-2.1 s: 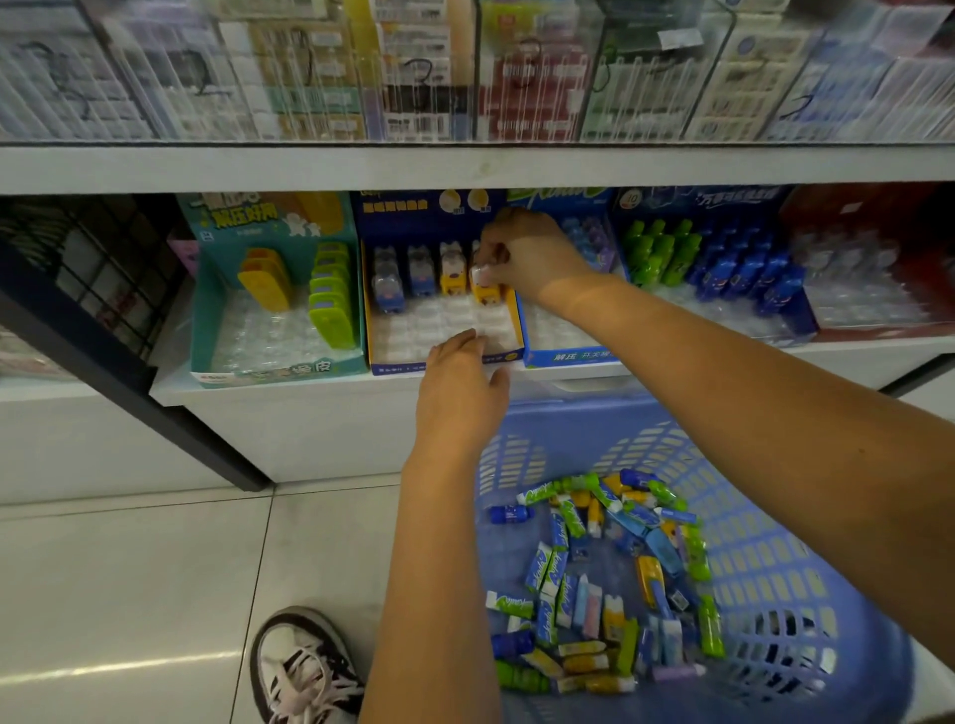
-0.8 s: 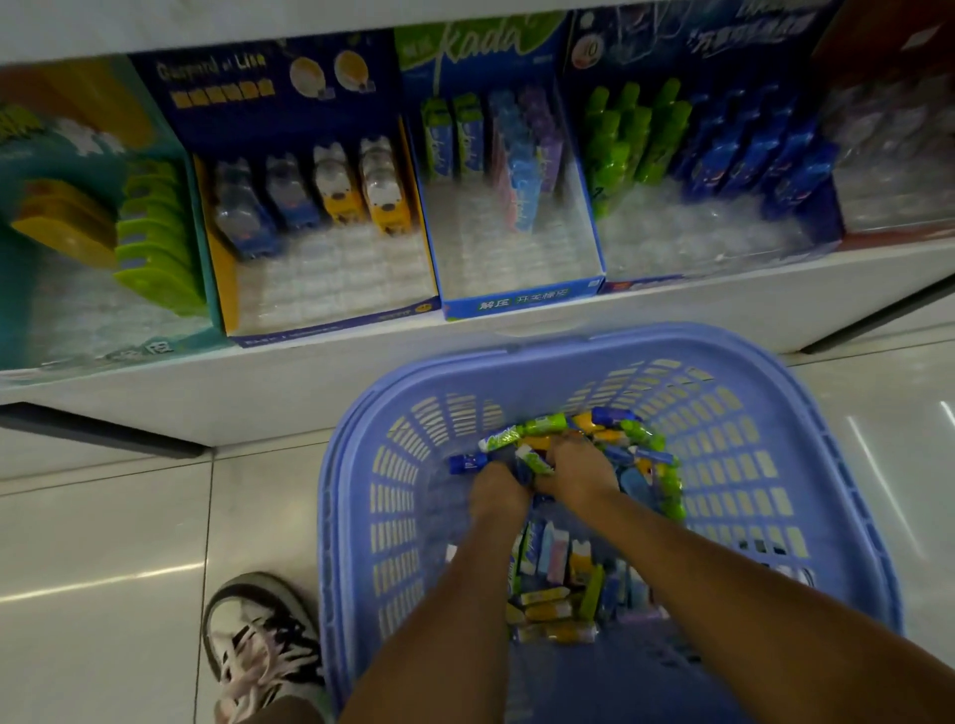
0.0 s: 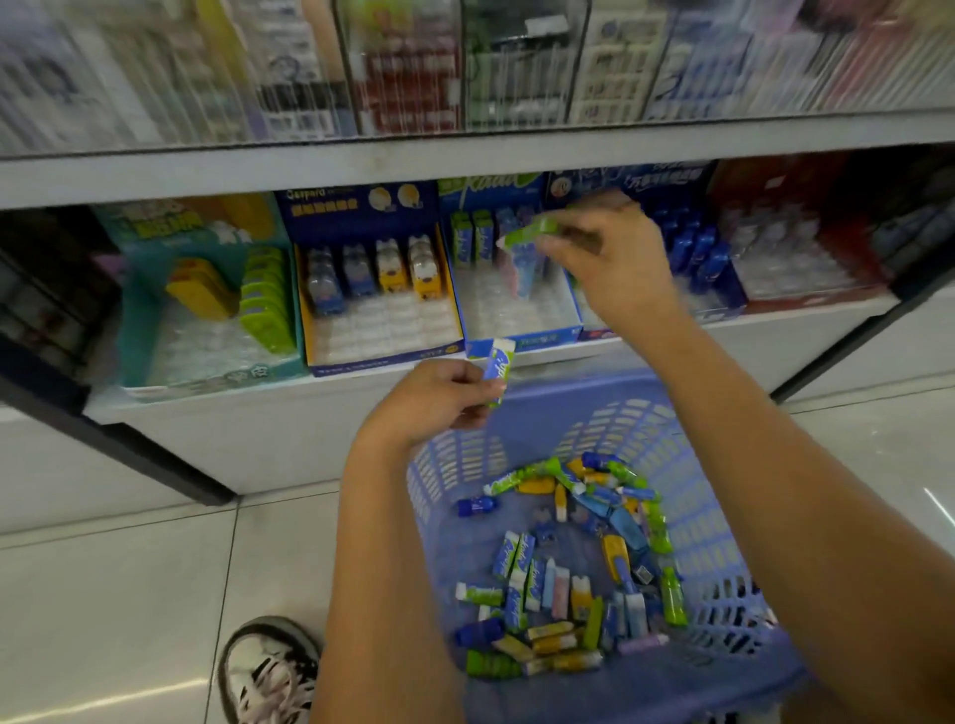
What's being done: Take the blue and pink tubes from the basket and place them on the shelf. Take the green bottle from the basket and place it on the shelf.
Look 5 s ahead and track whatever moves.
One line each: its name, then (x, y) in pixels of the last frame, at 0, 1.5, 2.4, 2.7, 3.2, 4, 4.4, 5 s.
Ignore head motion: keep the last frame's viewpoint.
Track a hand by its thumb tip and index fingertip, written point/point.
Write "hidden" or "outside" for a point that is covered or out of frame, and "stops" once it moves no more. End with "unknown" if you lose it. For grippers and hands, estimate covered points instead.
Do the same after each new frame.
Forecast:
green and blue gum-style pack: (525, 234) hidden hidden hidden (487, 251) stops
green and blue gum-style pack: (497, 367) (496, 236) (467, 246) stops
green bottle: (627, 476) (627, 476) (627, 476) (627, 476) (625, 471) (623, 464) (629, 421) (621, 253)
green bottle: (543, 469) (543, 469) (543, 469) (543, 469) (546, 471) (551, 474) (585, 458) (591, 350)
left hand: (503, 385)/(498, 392) (514, 312)/(496, 282) (538, 350)/(515, 307) (537, 351)/(514, 310) (538, 457)/(540, 456) (552, 478)/(539, 471) (585, 440)/(591, 448) (608, 315)/(616, 335)
right hand: (540, 238)/(539, 224) (514, 247)/(509, 233) (469, 234)/(465, 222) (473, 231)/(465, 218) (576, 456)/(585, 472) (622, 464)/(619, 459) (638, 398)/(634, 397) (620, 242)/(624, 226)

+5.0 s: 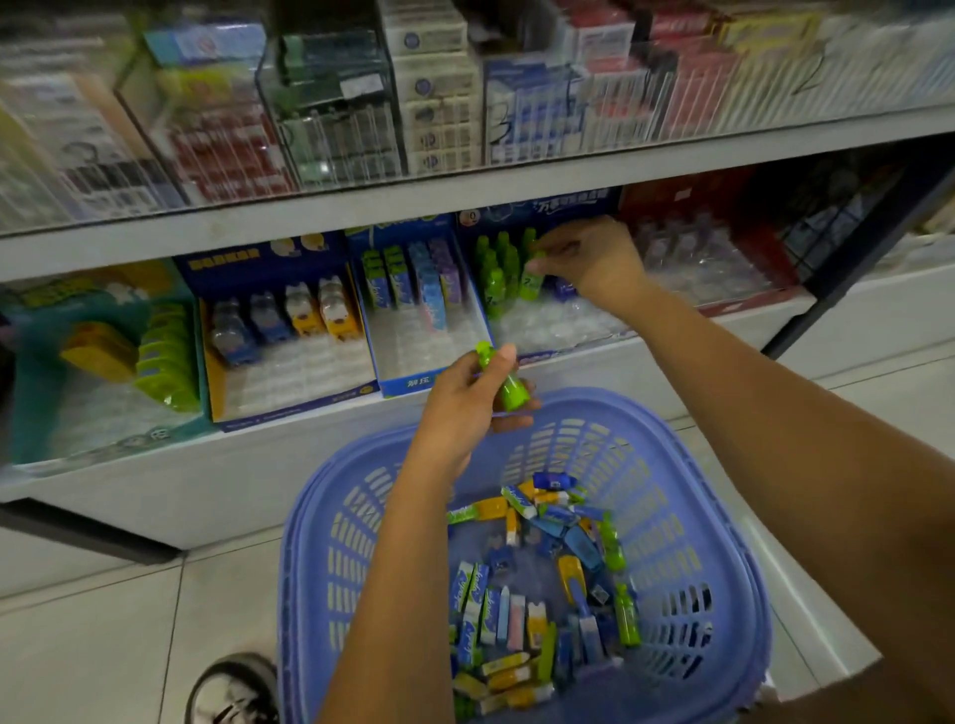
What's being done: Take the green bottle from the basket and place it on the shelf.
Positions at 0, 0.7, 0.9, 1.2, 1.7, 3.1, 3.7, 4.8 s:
green bottle: (504, 379) (507, 338) (504, 330) (519, 327) (542, 275) stops
green bottle: (612, 543) (612, 543) (612, 543) (612, 543) (612, 543) hidden (613, 559) (527, 344)
green bottle: (627, 615) (627, 615) (627, 615) (627, 615) (627, 615) (627, 615) (509, 532) (484, 393)
left hand: (509, 346)/(521, 365) (525, 354)/(520, 347) (526, 342)/(495, 334) (536, 335)/(506, 325) (568, 383)/(532, 330) (568, 612)/(558, 612) (532, 540)/(518, 560) (512, 377)/(524, 383)
right hand: (528, 268)/(533, 251) (510, 285)/(513, 259) (501, 264)/(518, 269) (518, 313)/(521, 299) (542, 270)/(539, 246) (599, 609)/(607, 605) (602, 531)/(594, 531) (526, 336)/(532, 321)

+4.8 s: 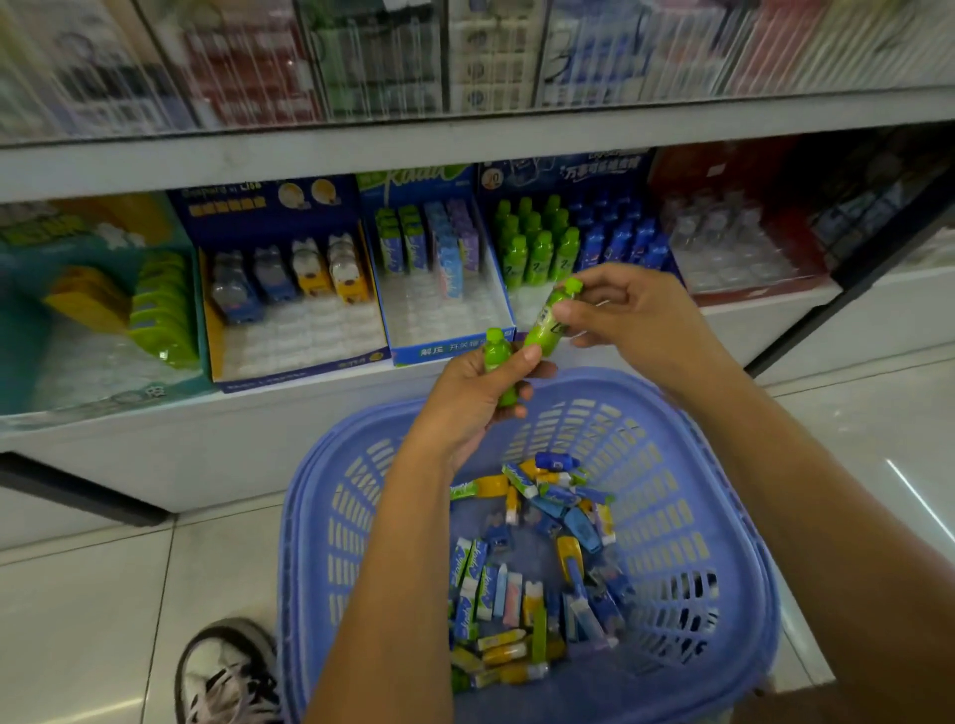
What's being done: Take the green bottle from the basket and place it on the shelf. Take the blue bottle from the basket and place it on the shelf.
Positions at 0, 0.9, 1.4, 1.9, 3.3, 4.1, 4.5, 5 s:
green bottle: (554, 316) (523, 279) stops
green bottle: (500, 367) (481, 329) (527, 312) (553, 301) (548, 279) stops
blue bottle: (557, 461) (557, 461) (557, 461) (557, 461) (557, 461) (538, 484) (575, 413) (645, 258)
blue bottle: (426, 511) (426, 511) (426, 511) (426, 511) (426, 511) (441, 515) (503, 500) (585, 368)
left hand: (533, 351)/(545, 358) (468, 328)/(502, 322) (544, 318)/(529, 287) (566, 312)/(545, 279) (469, 595)/(470, 596) (430, 531)/(415, 513) (513, 493)/(515, 501) (560, 351)/(588, 370)
right hand: (553, 307)/(559, 292) (508, 286)/(526, 264) (529, 278)/(540, 282) (563, 289)/(566, 277) (570, 481)/(569, 454) (541, 477)/(540, 478) (586, 399)/(579, 403) (646, 262)/(648, 237)

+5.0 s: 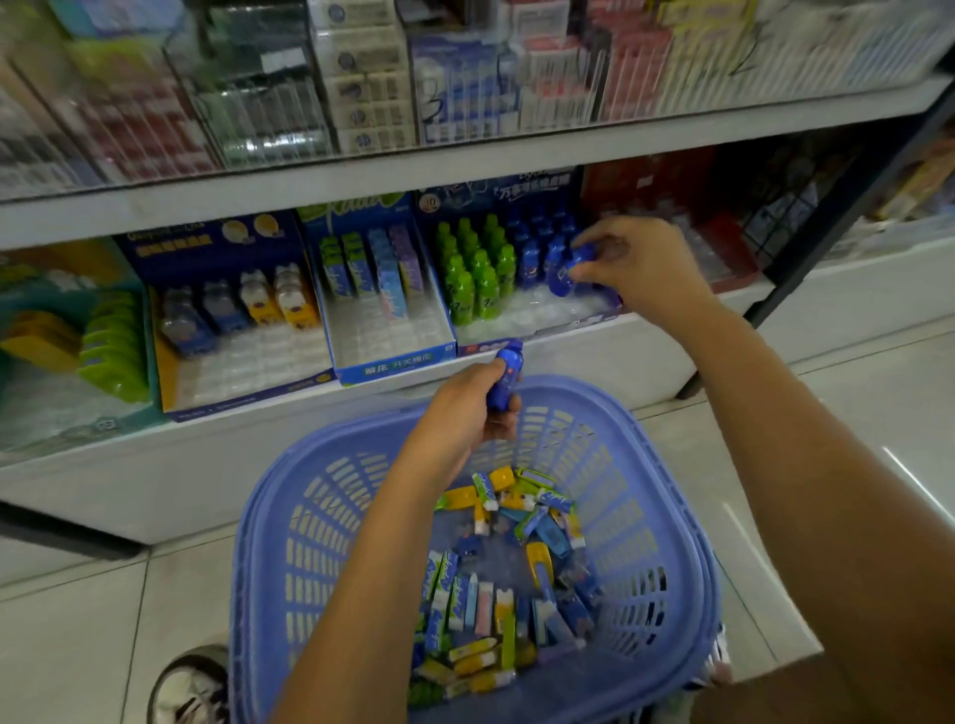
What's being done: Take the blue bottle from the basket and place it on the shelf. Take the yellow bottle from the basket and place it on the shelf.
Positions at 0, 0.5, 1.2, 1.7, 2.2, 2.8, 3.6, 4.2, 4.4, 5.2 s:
blue bottle: (506, 376) (497, 348) (512, 332) (554, 259) (538, 281) stops
yellow and white bottle: hidden hidden hidden hidden hidden hidden (524, 507) (483, 452) (406, 404) (260, 313)
yellow and white bottle: hidden hidden hidden hidden hidden hidden hidden (457, 486) (431, 476) (236, 370)
left hand: (494, 361)/(520, 378) (478, 347)/(503, 348) (521, 352)/(506, 321) (530, 365)/(505, 309) (516, 376)/(487, 319) (469, 547)/(468, 557) (484, 517)/(478, 530) (456, 504)/(448, 511) (424, 487)/(411, 483) (231, 374)/(230, 359)
right hand: (571, 273)/(572, 248) (561, 284)/(558, 260) (546, 268)/(553, 239) (551, 265)/(549, 240) (535, 283)/(531, 258) (517, 494)/(538, 488) (520, 512)/(533, 501) (485, 450)/(471, 440) (409, 404)/(408, 383) (259, 309)/(260, 291)

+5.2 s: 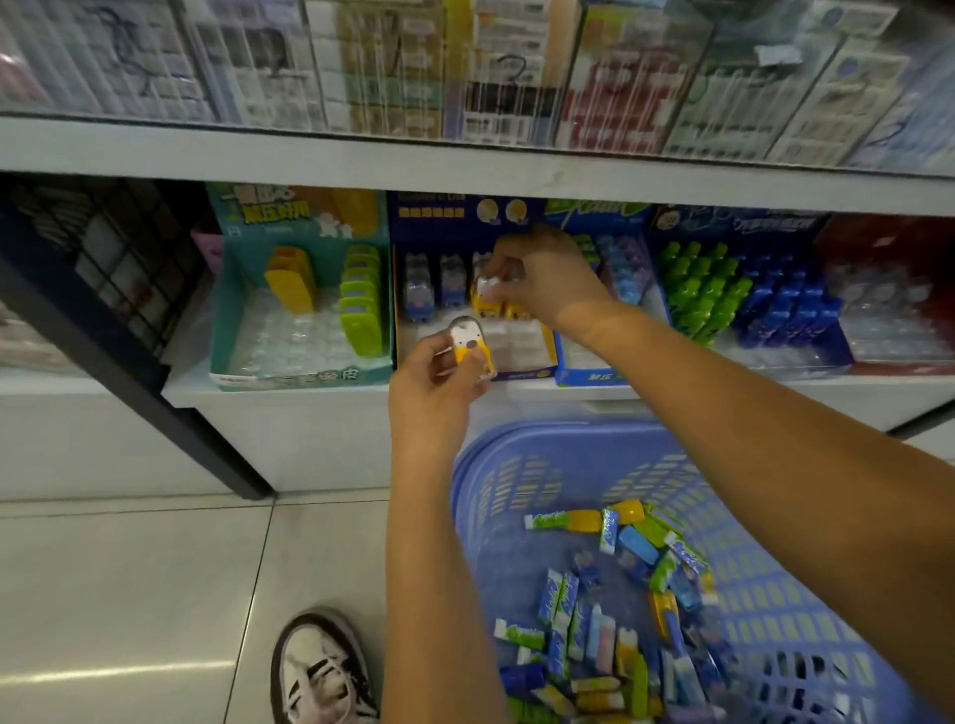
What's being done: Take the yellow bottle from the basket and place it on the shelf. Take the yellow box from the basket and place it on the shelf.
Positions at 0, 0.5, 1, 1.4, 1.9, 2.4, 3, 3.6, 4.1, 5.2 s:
yellow and white bottle: (472, 348) (498, 328) (525, 308) stops
small yellow box: (628, 512) (628, 512) (628, 512) (628, 512) (628, 512) (628, 512) (601, 524) (565, 529) (327, 265) hidden
small yellow box: (583, 521) (583, 521) (583, 521) (583, 521) (582, 527) (581, 533) (577, 521) (474, 462) (267, 357) (269, 332)
left hand: (474, 351)/(465, 335) (504, 333)/(485, 316) (537, 370)/(520, 353) (571, 363)/(586, 393) (595, 536)/(601, 523) (570, 532)/(568, 508) (578, 522)/(575, 527) (501, 470)/(505, 458) (276, 346)/(273, 345) (278, 321)/(270, 309)
right hand: (490, 291)/(492, 273) (494, 314)/(495, 305) (522, 305)/(526, 293) (570, 328)/(580, 319) (641, 531)/(635, 499) (624, 534)/(624, 499) (625, 537)/(611, 499) (573, 526)/(564, 507) (337, 260)/(336, 229) (244, 312)/(232, 287)

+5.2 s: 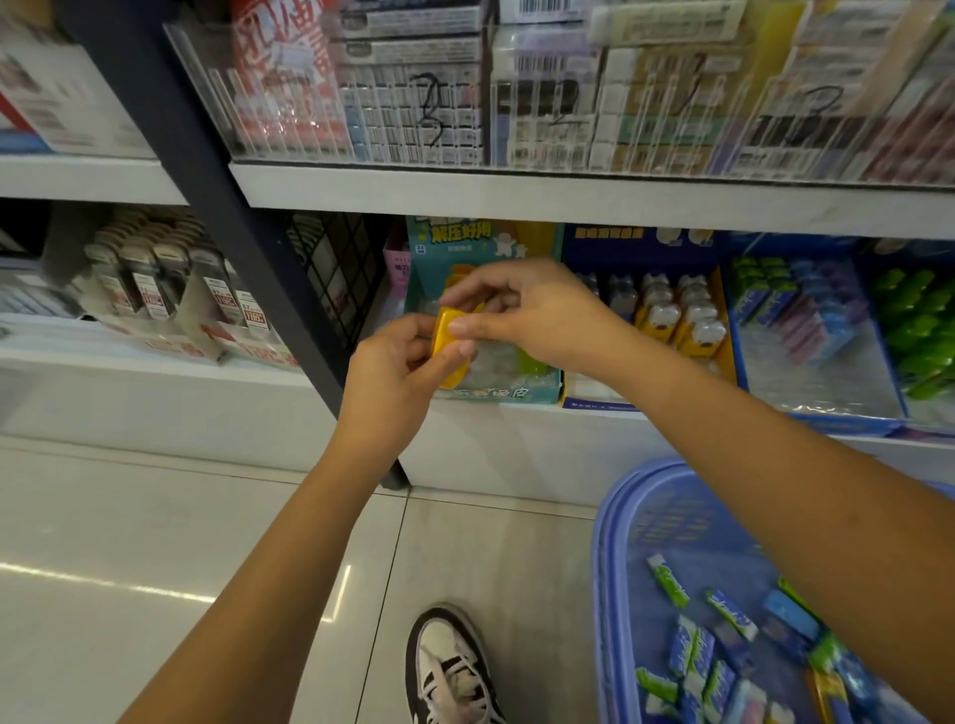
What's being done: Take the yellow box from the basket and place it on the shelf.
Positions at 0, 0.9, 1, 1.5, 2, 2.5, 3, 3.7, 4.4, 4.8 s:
small yellow box: (451, 346) (464, 331) stops
small yellow box: (829, 698) (829, 698) (829, 698) (829, 698) (829, 698) (796, 670) (718, 685) (714, 673) (761, 624) (805, 667)
left hand: (470, 340)/(462, 328) (462, 377)/(461, 376) (460, 379)/(461, 375) (499, 384)/(495, 361) (748, 572)/(720, 576) outside (717, 638)/(716, 657) (735, 688)/(712, 649) (786, 656)/(775, 654) (846, 707)/(820, 698)
right hand: (444, 331)/(436, 307) (465, 312)/(461, 300) (475, 315)/(461, 303) (492, 334)/(473, 301) (849, 655)/(858, 659) (807, 687)/(816, 674) (754, 713)/(758, 711) outside outside outside

